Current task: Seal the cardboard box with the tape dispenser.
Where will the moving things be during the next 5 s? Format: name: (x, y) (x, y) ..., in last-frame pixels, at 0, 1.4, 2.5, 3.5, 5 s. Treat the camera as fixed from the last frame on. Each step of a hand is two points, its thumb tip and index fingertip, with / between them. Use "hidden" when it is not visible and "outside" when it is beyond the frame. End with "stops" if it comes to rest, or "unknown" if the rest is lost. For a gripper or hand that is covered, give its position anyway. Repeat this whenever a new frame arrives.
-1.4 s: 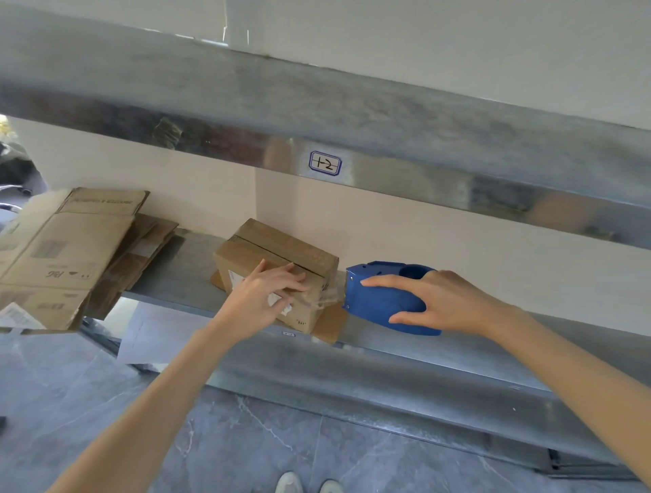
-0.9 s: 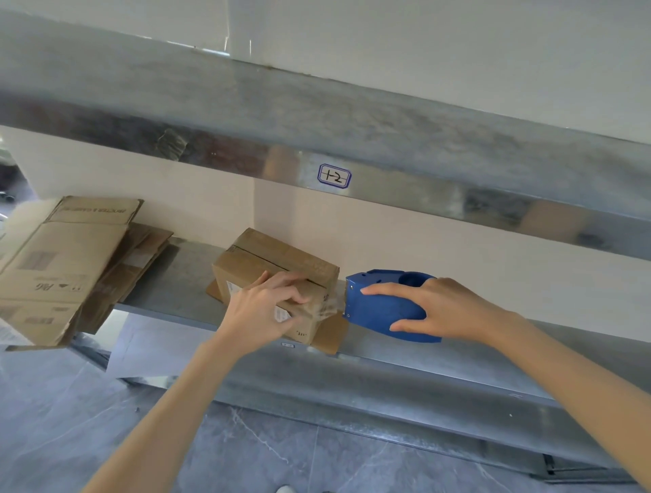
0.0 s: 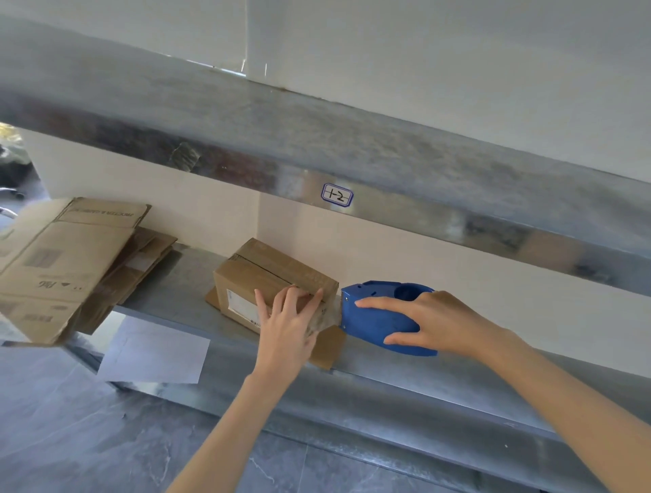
small brown cardboard box: (273, 287) (254, 307) stops
blue tape dispenser: (388, 317) (368, 308) (344, 306) (362, 313) (374, 307)
left hand: (311, 338)/(318, 295) (256, 352)/(270, 303) (258, 351)/(271, 304) (275, 348)/(272, 303) (235, 334)/(251, 311)
right hand: (381, 330)/(363, 295) (364, 319)/(335, 288) (332, 320)/(324, 279) (350, 315)/(354, 282) (288, 312)/(275, 297)

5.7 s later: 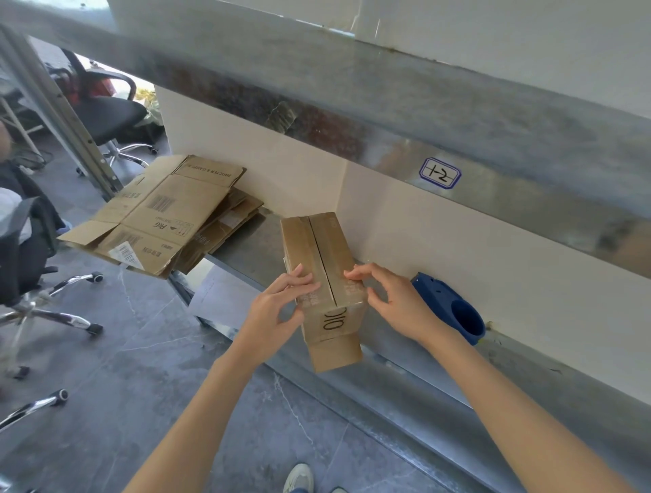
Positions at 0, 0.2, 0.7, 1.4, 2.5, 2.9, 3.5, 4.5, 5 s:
left hand: (295, 305)/(320, 283) (301, 303)/(321, 283) (324, 315)/(323, 281) (325, 316)/(322, 283) (322, 317)/(323, 281) (316, 304)/(322, 281) (323, 303)/(321, 284) (333, 318)/(328, 275) (352, 306)/(336, 271)
right hand: (367, 292)/(348, 277) (360, 288)/(348, 277) (347, 316)/(344, 274) (341, 311)/(342, 276) (346, 282)/(338, 267) (357, 284)/(340, 262) (342, 294)/(340, 270) (366, 292)/(345, 270) (347, 293)/(367, 259)

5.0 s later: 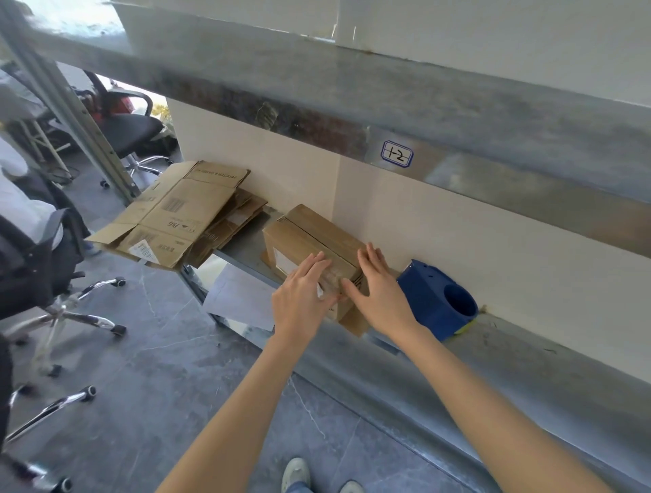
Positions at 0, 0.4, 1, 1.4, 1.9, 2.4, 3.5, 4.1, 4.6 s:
small brown cardboard box: (313, 259) (317, 258) (301, 254) (287, 255) (271, 258) (275, 266) (350, 277) stops
left hand: (346, 289)/(330, 257) (297, 274)/(291, 234) (274, 268)/(271, 247) (259, 273)/(259, 228) (253, 299)/(254, 240) (273, 312)/(251, 258) (349, 306)/(339, 277) (343, 307)/(330, 268) (338, 309)/(324, 272)
right hand: (340, 277)/(360, 246) (329, 287)/(361, 246) (340, 279)/(353, 242) (335, 273)/(348, 235) (320, 266)/(336, 223) (289, 291)/(315, 238) (369, 293)/(358, 262) (384, 278)/(371, 250) (426, 285)/(395, 260)

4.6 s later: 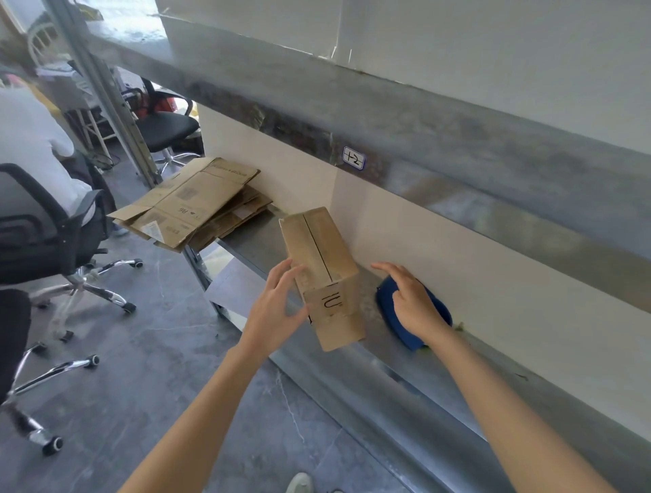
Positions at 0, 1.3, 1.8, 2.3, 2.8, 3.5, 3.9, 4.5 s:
blue tape dispenser: (412, 311) (412, 311) (412, 311) (411, 308) (417, 307) (393, 273) (365, 282) (359, 290)
left hand: (312, 302)/(304, 266) (314, 305)/(302, 264) (305, 303)/(292, 266) (292, 307)/(282, 273) (284, 295)/(278, 260) (332, 257)/(341, 237) (311, 268)/(338, 251) (308, 270)/(317, 272)
right hand: (399, 292)/(373, 264) (360, 277)/(355, 252) (409, 317)/(417, 294) (395, 309)/(411, 273) (401, 308)/(412, 270) (387, 297)/(387, 244) (359, 308)/(346, 261) (355, 307)/(339, 260)

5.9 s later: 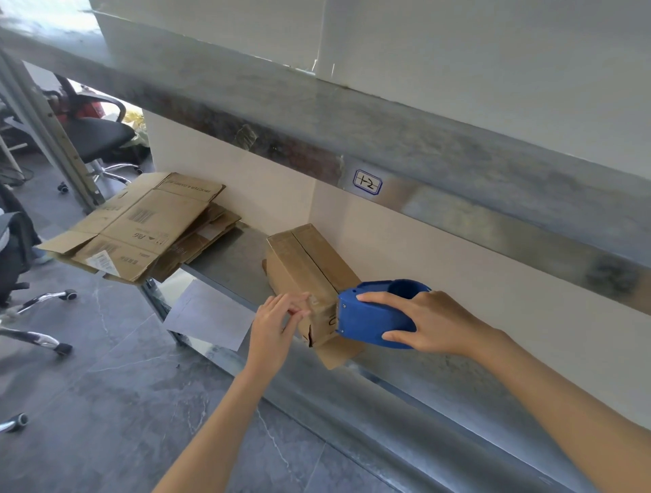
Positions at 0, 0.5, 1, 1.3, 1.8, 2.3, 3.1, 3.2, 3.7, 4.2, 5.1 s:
blue tape dispenser: (384, 313) (385, 307) (385, 306) (388, 308) (389, 308) (386, 312) (404, 314) (421, 311) (408, 309) (388, 308) (388, 320)
left hand: (307, 307)/(311, 303) (311, 298)/(311, 295) (316, 304)/(308, 301) (314, 305)/(308, 300) (316, 313)/(309, 297) (330, 327)/(335, 290) (308, 336)/(313, 298) (306, 337)/(312, 299) (305, 338)/(310, 302) (305, 337)/(310, 302) (310, 334)/(314, 297)
right hand: (381, 329)/(365, 287) (384, 324)/(368, 281) (385, 322)/(364, 281) (387, 325)/(367, 282) (388, 323)/(368, 281) (382, 325)/(360, 284) (401, 323)/(377, 283) (414, 317)/(391, 279) (398, 312)/(380, 272) (371, 312)/(356, 271) (376, 320)/(379, 285)

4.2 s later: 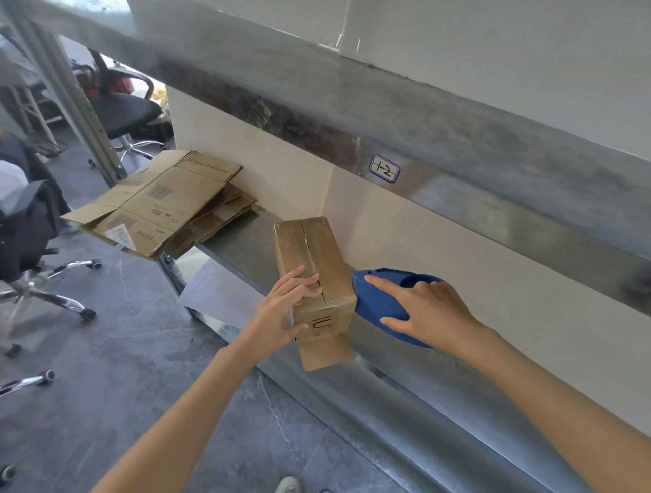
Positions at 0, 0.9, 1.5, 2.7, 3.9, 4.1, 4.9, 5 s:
blue tape dispenser: (398, 304) (398, 316) (400, 316) (409, 320) stops
left hand: (311, 326)/(319, 291) (316, 323)/(323, 286) (318, 322)/(323, 286) (321, 313)/(320, 275) (304, 302)/(321, 278) stops
right hand: (380, 306)/(367, 263) (385, 315)/(391, 279) (386, 320)/(394, 287) (346, 306)/(338, 274) (353, 286)/(340, 275) stops

